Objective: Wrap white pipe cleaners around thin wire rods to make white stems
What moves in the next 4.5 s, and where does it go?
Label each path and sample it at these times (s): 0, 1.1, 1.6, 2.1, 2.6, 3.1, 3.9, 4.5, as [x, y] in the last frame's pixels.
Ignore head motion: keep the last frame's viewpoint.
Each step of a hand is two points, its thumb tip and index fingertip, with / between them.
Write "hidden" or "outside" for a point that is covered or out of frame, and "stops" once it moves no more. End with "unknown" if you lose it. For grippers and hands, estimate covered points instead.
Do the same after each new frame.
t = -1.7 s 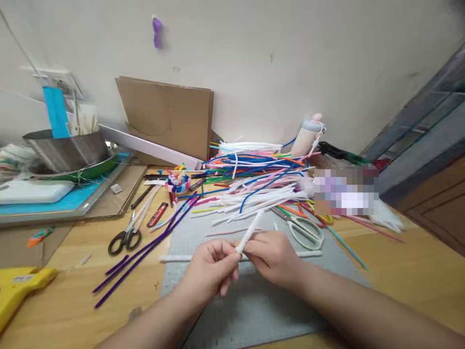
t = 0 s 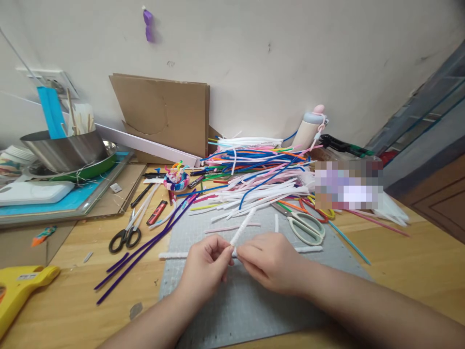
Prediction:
thin dark green wire rod with white-wrapped end: [232, 246] [232, 247] [235, 247] [232, 245] [234, 247] [236, 248] [251, 271] [233, 245]
white pipe cleaner: [276, 224] [269, 225] [266, 228] [264, 225] [259, 219] [263, 219] [257, 266] [284, 221]
left hand: [236, 245]/[231, 255] [234, 251]/[234, 259] [239, 249]/[233, 256] [234, 248]/[231, 256] [238, 249]/[234, 251] [236, 252]/[235, 262] [254, 277]/[249, 283] [237, 249]/[236, 251]
right hand: [244, 260]/[247, 266] [246, 256]/[241, 258] [240, 245]/[237, 255] [244, 253]/[237, 255] [247, 245]/[238, 250] [245, 258]/[244, 257] [250, 268]/[253, 273] [247, 255]/[247, 259]

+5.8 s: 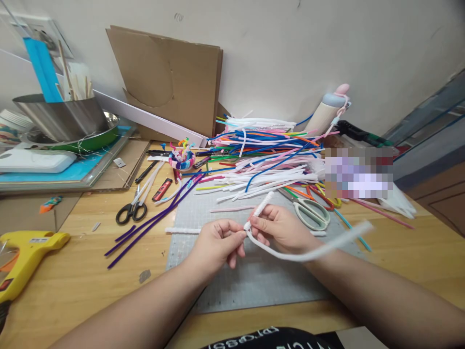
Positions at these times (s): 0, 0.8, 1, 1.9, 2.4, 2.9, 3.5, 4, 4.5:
thin dark green wire rod with white-wrapped end: [248, 225] [244, 233] [245, 234] [134, 315] [161, 264] [165, 212] [174, 153] [239, 120] [229, 145]
white pipe cleaner: [305, 257] [301, 258] [301, 257] [298, 232] [270, 211] [285, 205] [270, 210] [251, 228] [255, 228]
left hand: [251, 233]/[247, 237] [251, 238]/[246, 241] [252, 243]/[245, 240] [248, 245]/[239, 253] [256, 236]/[251, 247] [263, 224]/[264, 207] [254, 227]/[266, 211] [256, 226]/[255, 233] [258, 231]/[258, 235]
right hand: [249, 219]/[250, 222] [253, 234]/[246, 236] [252, 235]/[249, 237] [249, 243]/[244, 247] [262, 238]/[255, 243] [269, 222]/[266, 239] [271, 230]/[265, 249] [275, 229]/[271, 240] [265, 222]/[262, 227]

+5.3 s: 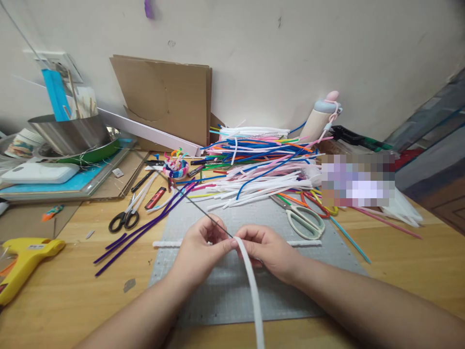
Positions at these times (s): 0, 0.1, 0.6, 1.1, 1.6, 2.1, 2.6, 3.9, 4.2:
thin dark green wire rod with white-wrapped end: [174, 187] [169, 184] [183, 211] [176, 186] [193, 197] [149, 193] [186, 189] [178, 186] [170, 185]
white pipe cleaner: [253, 286] [259, 282] [268, 219] [268, 216] [243, 216] [237, 246] [230, 248] [220, 217] [221, 238]
left hand: [240, 240]/[224, 233] [243, 243]/[228, 232] [242, 241]/[244, 242] [240, 241]/[252, 241] [243, 251]/[243, 253] [240, 246]/[238, 247] [232, 242]/[239, 244] [236, 239]/[233, 241] [236, 239]/[235, 243]
right hand: [236, 242]/[237, 249] [235, 245]/[238, 251] [237, 247]/[239, 256] [242, 244]/[237, 249] [247, 255]/[246, 267] [241, 249]/[244, 258] [242, 237]/[245, 248] [240, 242]/[243, 251] [242, 242]/[246, 251]

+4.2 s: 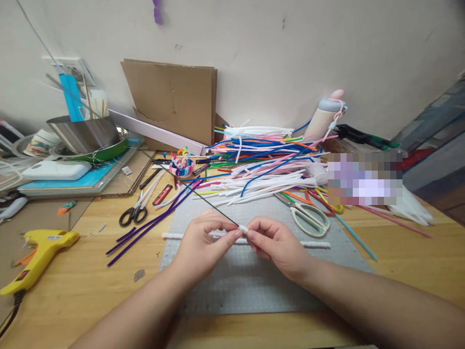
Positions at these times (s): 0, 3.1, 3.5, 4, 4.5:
thin dark green wire rod with white-wrapped end: [178, 179] [148, 198] [202, 180] [207, 167] [226, 168]
white pipe cleaner: [227, 231] [224, 231] [234, 234] [235, 225] [235, 224]

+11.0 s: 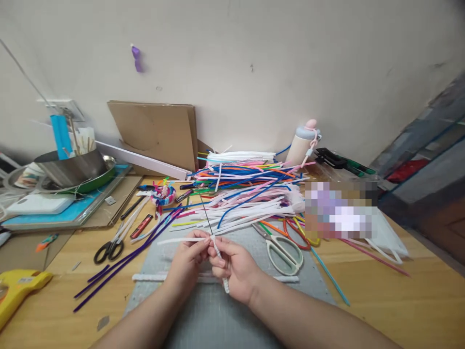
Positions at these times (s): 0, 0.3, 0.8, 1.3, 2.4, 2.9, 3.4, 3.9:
thin dark green wire rod with white-wrapped end: [203, 205] [202, 209] [173, 210] [156, 220] [174, 206] [174, 208] [157, 221] [149, 235]
white pipe cleaner: [185, 239] [178, 248] [148, 262] [198, 320] [186, 268] [153, 296] [208, 295] [206, 244]
left hand: [212, 239]/[209, 240] [212, 240]/[211, 243] [196, 257]/[186, 254] [188, 278]/[187, 275] [189, 269]/[187, 271] [184, 271]/[187, 263] [192, 278]/[189, 273] [194, 275]/[197, 277]
right hand: [214, 241]/[215, 245] [214, 241]/[218, 247] [194, 265]/[197, 265] [186, 283]/[194, 285] [198, 267]/[202, 268] [196, 273]/[199, 269] [190, 282]/[194, 285] [187, 283]/[191, 286]

